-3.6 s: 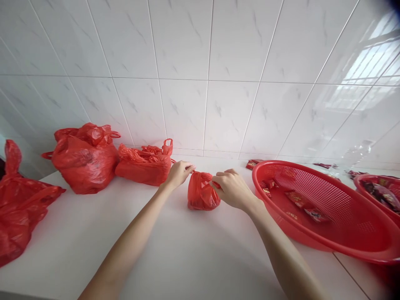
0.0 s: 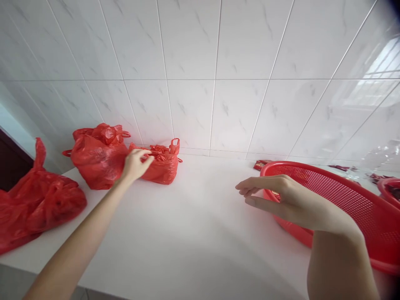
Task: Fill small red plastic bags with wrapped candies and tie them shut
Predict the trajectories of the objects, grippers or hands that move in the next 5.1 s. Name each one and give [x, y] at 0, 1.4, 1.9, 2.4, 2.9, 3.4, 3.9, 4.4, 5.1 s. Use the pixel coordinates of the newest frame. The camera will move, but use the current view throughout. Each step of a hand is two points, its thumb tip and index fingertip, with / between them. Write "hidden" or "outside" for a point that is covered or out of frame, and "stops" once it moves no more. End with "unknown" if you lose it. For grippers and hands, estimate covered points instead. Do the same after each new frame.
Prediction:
red bag stuffed with spare plastic bags: [159, 165] [159, 165] [161, 157] [178, 171] [172, 172] [165, 163] [163, 159] stops
small thin red plastic bag with handles: hidden hidden hidden hidden hidden [228, 141] [223, 158] [213, 161] [223, 175]
right hand: [249, 200]/[239, 191] [234, 204]/[225, 194] [233, 202]/[225, 193] [208, 188]/[202, 170] [195, 183]/[194, 183] [241, 146]/[241, 154] [234, 148]/[234, 159] [237, 152]/[241, 149] [247, 159]/[241, 153]

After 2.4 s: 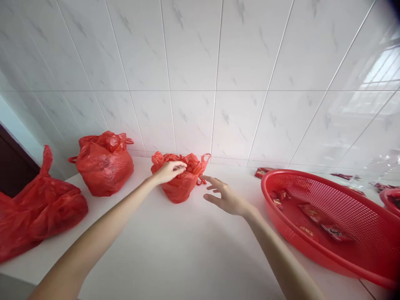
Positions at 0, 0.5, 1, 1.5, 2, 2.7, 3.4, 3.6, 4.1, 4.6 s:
red bag stuffed with spare plastic bags: [179, 179] [174, 179] [166, 170] [164, 167] stops
small thin red plastic bag with handles: hidden hidden [228, 150] [223, 167] [213, 169] [223, 183] [221, 190] [221, 193] [220, 188] [216, 192]
left hand: [184, 164]/[186, 163] [182, 194]/[183, 177] [178, 175]/[177, 166] [212, 170]/[206, 149] [200, 170]/[202, 163] [191, 179]/[192, 182] [213, 195]/[215, 193] [212, 189]/[213, 187] [204, 196]/[210, 185] [186, 190]/[195, 180]
right hand: [208, 197]/[202, 178] [195, 191]/[195, 190] [241, 154]/[241, 163] [234, 157]/[234, 167] [237, 160]/[241, 157] [246, 168]/[241, 161] [231, 172]/[227, 176] [228, 177]/[228, 181] unknown

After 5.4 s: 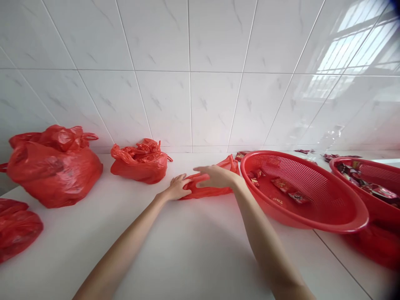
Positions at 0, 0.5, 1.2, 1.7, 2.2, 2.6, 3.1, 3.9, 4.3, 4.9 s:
small thin red plastic bag with handles: [211, 185] [214, 180] [214, 178] [214, 178] [214, 178] [210, 178] [211, 187] [198, 191] stops
handful of red wrapped candies: [283, 188] [283, 188] [273, 186] [261, 182] [257, 181] [260, 167] [227, 161] [191, 190] stops
left hand: [188, 191]/[193, 181] [190, 191]/[193, 182] [190, 191]/[193, 182] [191, 192]/[193, 182] [191, 191]/[193, 182] [190, 187]/[192, 175] [190, 192]/[195, 171] [171, 199]/[183, 175] [170, 197]/[178, 175] [171, 183]/[182, 166]
right hand: [201, 191]/[198, 178] [269, 181]/[262, 159] [268, 200]/[259, 167] [252, 186]/[248, 179] [256, 188]/[251, 182] [257, 177]/[253, 168] [227, 176]/[224, 163] [202, 188]/[200, 181] [210, 190]/[206, 180] [207, 188]/[200, 179]

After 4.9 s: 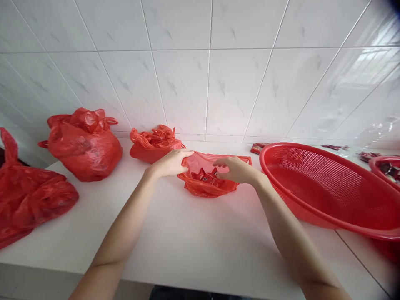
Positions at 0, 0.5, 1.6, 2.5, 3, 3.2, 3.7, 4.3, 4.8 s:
small thin red plastic bag with handles: [209, 176] [201, 173] [197, 172] [197, 171] [206, 167] [208, 168] [208, 168] [204, 164] [203, 168]
left hand: [186, 168]/[196, 152] [170, 148]/[181, 141] [157, 150]/[167, 147] [164, 135]/[164, 127] [170, 146]/[163, 118] [177, 152]/[178, 132] [185, 147]/[188, 144] [168, 129]/[169, 131] [167, 129]/[170, 134]
right hand: [221, 175]/[214, 167] [229, 181]/[224, 168] [238, 143]/[234, 138] [222, 163]/[219, 150] [227, 143]/[224, 143] [230, 148]/[226, 137] [226, 148]/[218, 145] [236, 136]/[225, 137] [234, 138]/[221, 140]

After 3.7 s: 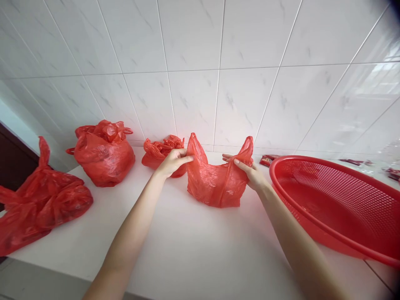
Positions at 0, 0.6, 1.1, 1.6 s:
left hand: [195, 158]/[197, 155] [180, 141]/[181, 143] stops
right hand: [235, 160]/[227, 157] [245, 149]/[234, 149] [243, 151]/[230, 152] [244, 151]/[237, 159]

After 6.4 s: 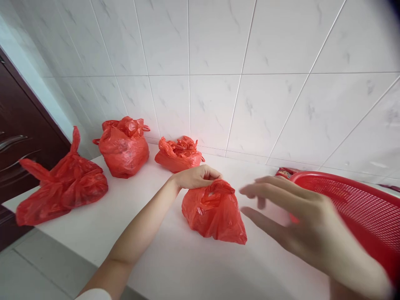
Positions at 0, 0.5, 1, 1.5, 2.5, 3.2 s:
small thin red plastic bag with handles: [214, 212] [218, 209] [217, 205] [218, 197] [227, 217] [223, 215]
left hand: [224, 187]/[216, 193] [218, 170]/[222, 164] [210, 170]/[212, 164] [207, 166]/[207, 162] [240, 177]/[234, 174] [211, 150]/[201, 145]

